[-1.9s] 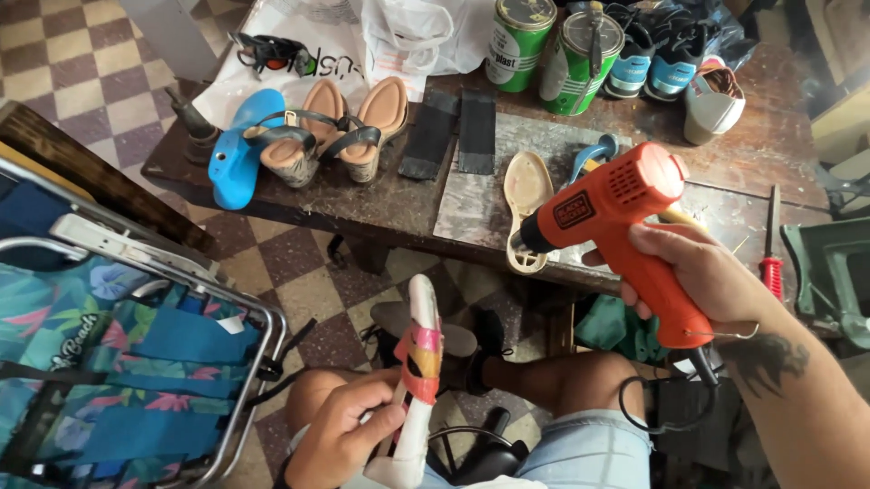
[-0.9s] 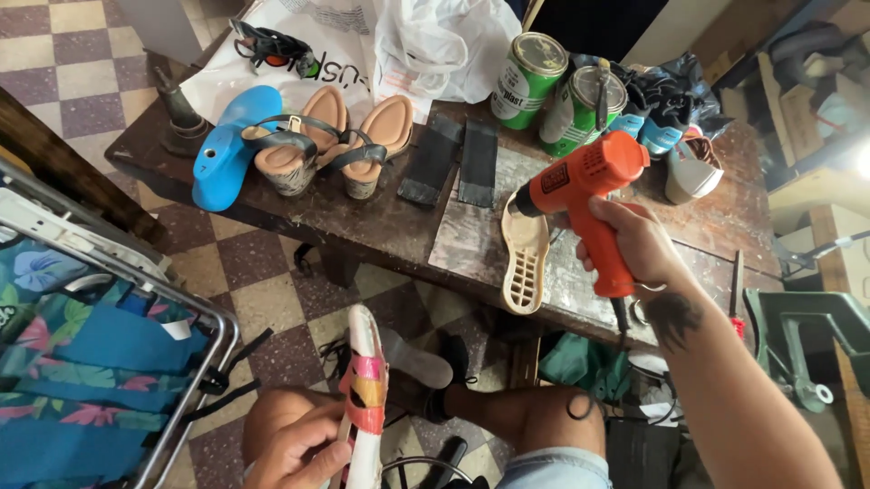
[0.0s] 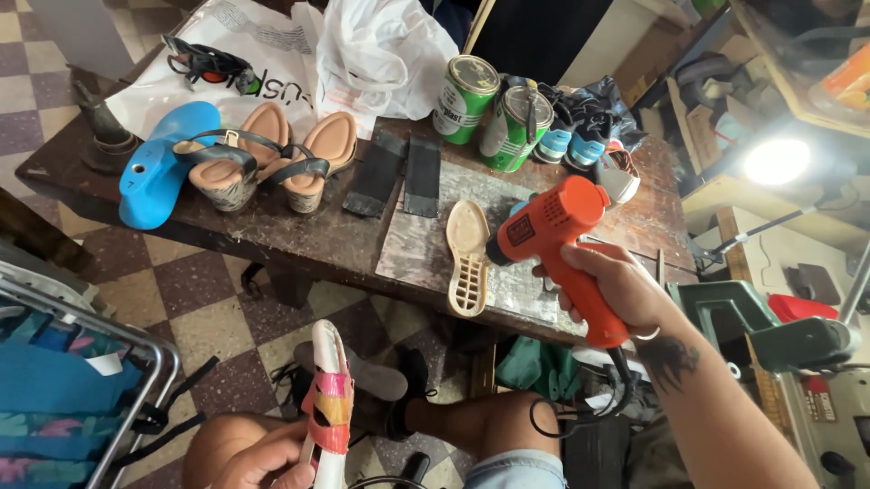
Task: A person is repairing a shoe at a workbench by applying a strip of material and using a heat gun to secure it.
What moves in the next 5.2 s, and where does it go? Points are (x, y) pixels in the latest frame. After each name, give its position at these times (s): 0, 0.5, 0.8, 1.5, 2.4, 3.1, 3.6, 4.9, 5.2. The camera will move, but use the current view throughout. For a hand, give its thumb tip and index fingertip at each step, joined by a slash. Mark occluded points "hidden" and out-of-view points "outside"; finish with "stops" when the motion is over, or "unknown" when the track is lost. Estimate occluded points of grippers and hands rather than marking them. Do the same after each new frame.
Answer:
orange heat gun: (557, 238) (554, 283) (537, 267) (516, 176) (569, 271) (542, 233) (528, 178) (544, 223) (545, 196)
white shoe with pink and orange straps: (330, 412) (334, 431) (333, 430) (324, 414) (339, 420) (322, 415) (310, 407) (352, 409) (347, 398)
left hand: (310, 464)/(316, 472) (318, 468)/outside (315, 475)/outside (307, 456)/(322, 456) (320, 465)/(335, 463) (310, 455)/(321, 458) (298, 454)/(308, 455) (346, 435)/(355, 435) (345, 429)/(349, 428)
right hand: (566, 251)/(546, 261) (569, 299)/(540, 315) (550, 278)/(525, 298) (518, 185)/(504, 201) (585, 285)/(558, 291) (554, 245)/(528, 251) (534, 184)/(517, 208) (551, 236)/(523, 244) (547, 207)/(532, 234)

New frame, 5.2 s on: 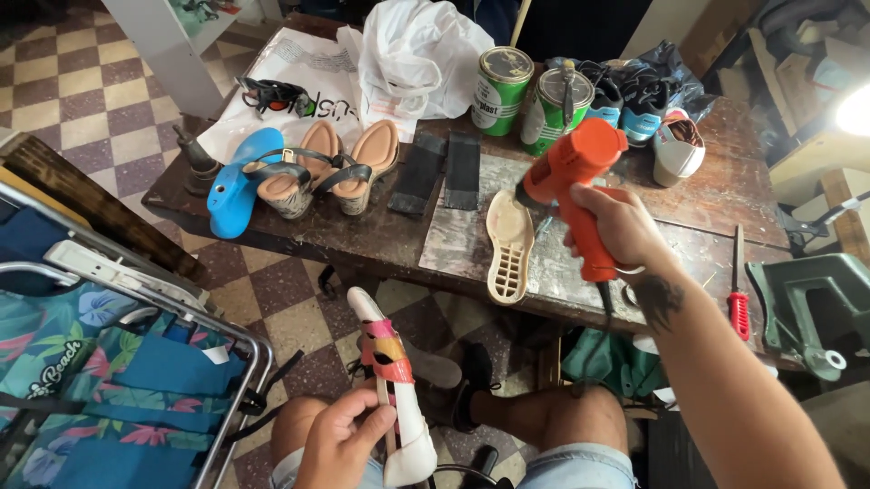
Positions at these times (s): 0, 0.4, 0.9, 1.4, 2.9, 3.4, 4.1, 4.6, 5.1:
orange heat gun: (574, 177) (599, 284) (596, 368) (610, 378) (651, 316) (624, 357) (612, 377) (583, 421) (635, 322)
white shoe with pink and orange straps: (394, 380) (410, 328) (381, 295) (381, 310) (427, 369) (415, 360) (404, 340) (380, 324) (407, 369)
left hand: (392, 407)/(397, 408) (411, 351)/(414, 355) (386, 313)/(389, 319) (355, 321)/(373, 291) (400, 386)/(387, 408) (395, 369)/(395, 386) (381, 351)/(394, 361) (350, 332)/(364, 326) (359, 369)/(376, 370)
right hand: (575, 188)/(565, 217) (634, 316)/(578, 311) (630, 397)/(557, 391) (653, 400)/(583, 339) (692, 354)/(610, 333) (664, 391)/(620, 441) (653, 421)/(592, 403) (618, 439)/(556, 381) (675, 351)/(599, 336)

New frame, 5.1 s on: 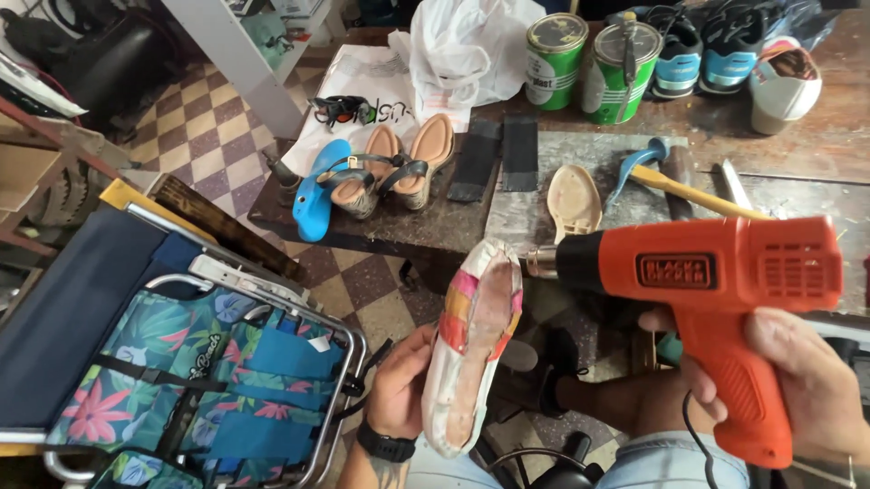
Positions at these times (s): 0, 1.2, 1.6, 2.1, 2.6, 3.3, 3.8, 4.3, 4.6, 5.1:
orange heat gun: (707, 288) (669, 217) (687, 228) (632, 126) (651, 183) (645, 139) (659, 178) (735, 358) (741, 395) (771, 245)
white shoe with pink and orange straps: (473, 346) (458, 366) (448, 365) (464, 323) (483, 255) (485, 283) (483, 279) (510, 277) (509, 279) (529, 325)
left hand: (428, 347)/(444, 348) (428, 372)/(433, 392) (418, 373)/(430, 391) (433, 332)/(455, 338) (459, 263)/(471, 274) (461, 290)/(473, 301) (462, 288)/(471, 296) (480, 280)/(495, 284) (475, 283)/(487, 285) (483, 327)/(499, 331)
right hand: (753, 317)/(668, 306) (677, 231)/(648, 238) (685, 235)/(674, 260) (615, 136)/(614, 168) (644, 188)/(620, 200) (635, 144)/(626, 176) (653, 183)/(630, 198) (761, 390)/(695, 381) (792, 447)/(754, 406) (840, 289)/(735, 278)

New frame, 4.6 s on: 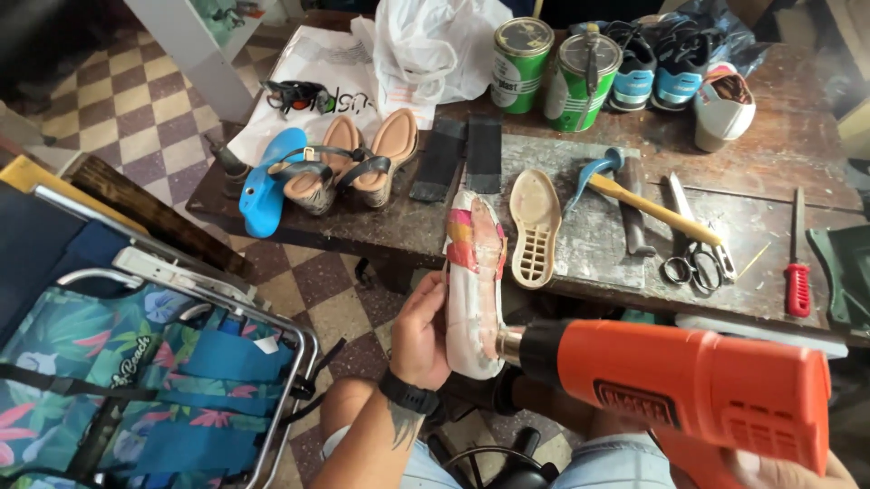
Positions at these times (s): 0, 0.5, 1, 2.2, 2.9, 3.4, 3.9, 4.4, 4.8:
orange heat gun: (687, 394) (750, 256) (720, 343) (808, 128) (780, 158) stops
white shoe with pink and orange straps: (476, 283) (495, 329) (478, 305) (483, 358) (640, 367) (626, 369) (565, 400) (502, 403) (487, 416)
beige shoe sole: (534, 228) (534, 228) (534, 228) (534, 228) (530, 229) (541, 226) (498, 345) (433, 388) (418, 421)
left hand: (442, 286)/(454, 288) (450, 332)/(465, 335) (444, 291)/(467, 234) (476, 401)/(486, 394) (530, 186)/(530, 167) (535, 174)/(543, 163) (454, 311)/(491, 261) (368, 358)/(488, 336) (374, 394)/(487, 345)
right hand: (736, 445)/(702, 406) (797, 303)/(697, 288) (770, 387)/(679, 342) (755, 173)/(805, 168) (653, 394)/(645, 347) (633, 384)/(636, 342) (580, 422)/(583, 342) (521, 417)/(525, 341) (509, 419)/(523, 343)

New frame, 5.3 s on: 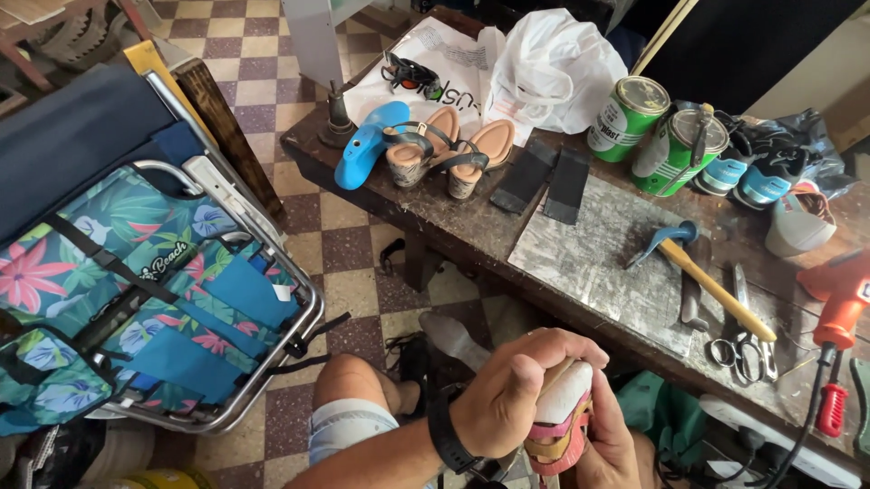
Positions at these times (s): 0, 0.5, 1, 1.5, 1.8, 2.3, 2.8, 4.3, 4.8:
white shoe with pink and orange straps: (559, 421) (559, 421) (559, 412) (553, 421) (564, 420) (580, 407) (638, 435) (624, 457) (612, 441)
beige shoe sole: (546, 380) (552, 381) (552, 382) (561, 388) (577, 388) (570, 380) (567, 399) (585, 431) (573, 414)
left hand: (520, 358)/(602, 359) (571, 404)/(602, 363) (564, 421)/(577, 352) (560, 430)/(568, 399) (555, 423)/(575, 387) (528, 390)/(539, 366) (561, 457)/(561, 376) (609, 394)/(631, 399) (553, 431)/(595, 394)
right hand: (562, 432)/(591, 369) (557, 418)/(566, 363) (580, 424)/(606, 381) (584, 420)/(589, 406) (590, 417)/(590, 405) (624, 447)/(649, 408) (681, 411)/(692, 400) (624, 448)/(633, 431) (612, 462)/(620, 448)

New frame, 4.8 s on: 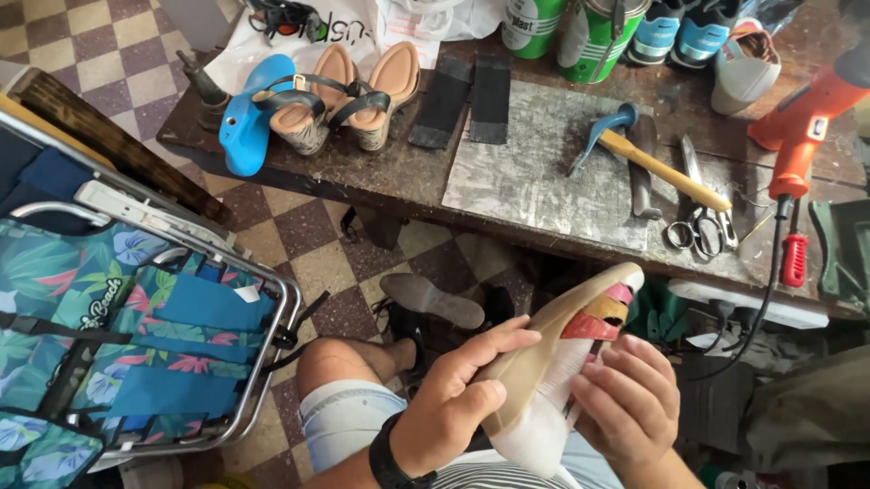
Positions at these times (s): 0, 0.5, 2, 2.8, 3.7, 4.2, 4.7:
white shoe with pink and orange straps: (564, 380) (557, 382) (573, 396) (566, 406) (555, 410) (532, 387) (541, 397)
beige shoe sole: (540, 346) (551, 332) (531, 403) (522, 417) (509, 452) hidden hidden
left hand: (498, 393)/(536, 339) (512, 395)/(545, 358) (548, 344)/(558, 318) (553, 359)/(560, 327) (541, 364)/(560, 353) (523, 423)/(519, 324) (510, 418)/(530, 332)
right hand: (572, 397)/(576, 381) (578, 372)/(569, 347) (579, 368)/(573, 355) (575, 383)/(572, 377) (558, 402)/(554, 398) (539, 401)/(534, 367) (555, 339)/(540, 321)

